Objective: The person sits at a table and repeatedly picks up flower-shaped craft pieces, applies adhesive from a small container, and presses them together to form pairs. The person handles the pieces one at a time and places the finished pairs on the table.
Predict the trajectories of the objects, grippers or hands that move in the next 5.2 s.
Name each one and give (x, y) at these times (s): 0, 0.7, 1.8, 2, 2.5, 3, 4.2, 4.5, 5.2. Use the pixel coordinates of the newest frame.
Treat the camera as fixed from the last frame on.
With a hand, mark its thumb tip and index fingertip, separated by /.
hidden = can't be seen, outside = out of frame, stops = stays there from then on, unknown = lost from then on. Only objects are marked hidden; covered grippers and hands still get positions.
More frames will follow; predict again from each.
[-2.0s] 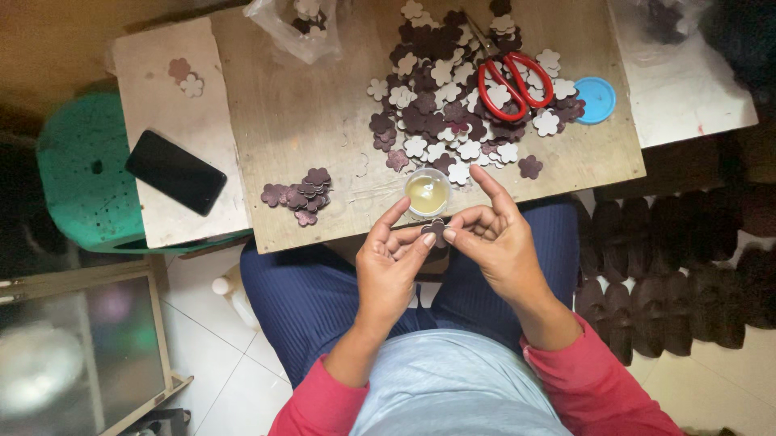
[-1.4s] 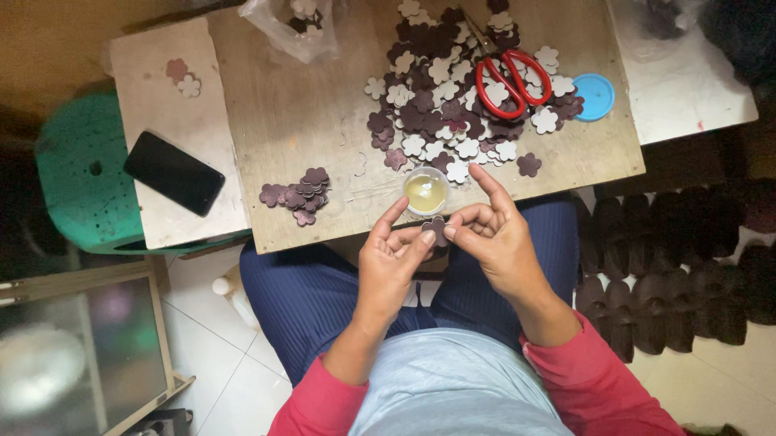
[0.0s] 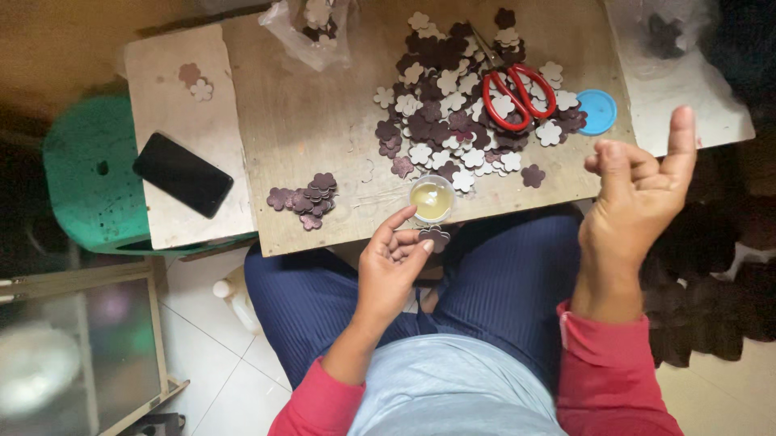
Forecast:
dark maroon glued flower pair: (434, 239) (365, 214) hidden hidden hidden hidden hidden hidden hidden
clear plastic bag: (309, 34) (309, 34) (349, 23) (344, 27) (324, 55) (335, 69) (330, 57) outside (673, 92)
bunch of white and maroon flower pieces: (319, 22) (319, 22) (334, 16) (337, 28) hidden hidden (356, 114) (349, 117) (349, 117)
left hand: (429, 246)/(414, 208) (363, 210)/(346, 188) (328, 26)/(311, 19) outside (347, 128)/(339, 116) (316, 111)/(319, 80) (313, 47)/(309, 38) (302, 29)/(275, 20) (590, 58)/(536, 42)
right hand: (606, 144)/(676, 113) (534, 157)/(587, 128) (512, 159)/(559, 128) (513, 158)/(561, 126) (515, 157)/(563, 123) (515, 155)/(565, 120) (514, 155)/(563, 121) (514, 155)/(564, 121) (559, 157)/(661, 137)

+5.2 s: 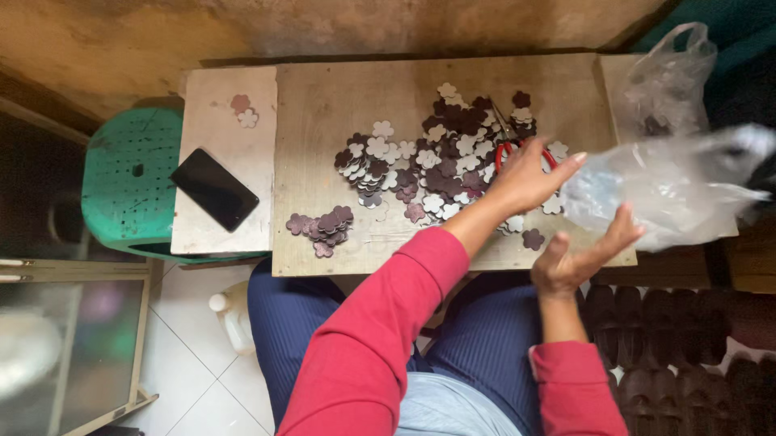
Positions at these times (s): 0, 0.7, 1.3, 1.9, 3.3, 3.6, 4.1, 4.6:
clear plastic bag: (661, 189) (683, 192) stops
white-backed flower piece: hidden (342, 161) (336, 166) (383, 254) (407, 287) (398, 279) (406, 278) (412, 284)
left hand: (591, 149)/(546, 126) (353, 167)/(346, 149) (321, 160)/(327, 153) (382, 256)/(378, 237) (398, 285)/(400, 271) (393, 281)/(389, 263) (394, 280)/(390, 256) (399, 285)/(395, 257)
right hand: (558, 229)/(650, 225) (533, 203)/(577, 175) (464, 253)/(462, 233) (476, 240)/(491, 207) (417, 276)/(434, 248) (427, 283)/(448, 263) (434, 298)/(445, 281) (432, 305)/(413, 283)

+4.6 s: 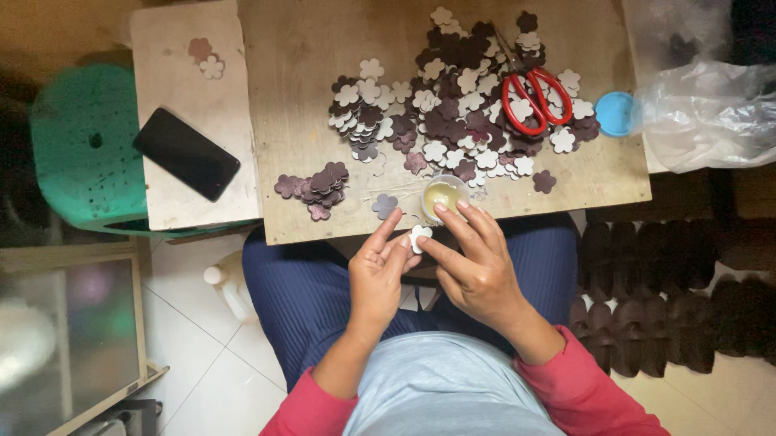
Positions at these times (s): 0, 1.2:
white-backed flower piece: (420, 239) (429, 253)
left hand: (406, 241)/(398, 212) (422, 249)/(416, 220)
right hand: (444, 259)/(423, 238) (444, 254)/(463, 211)

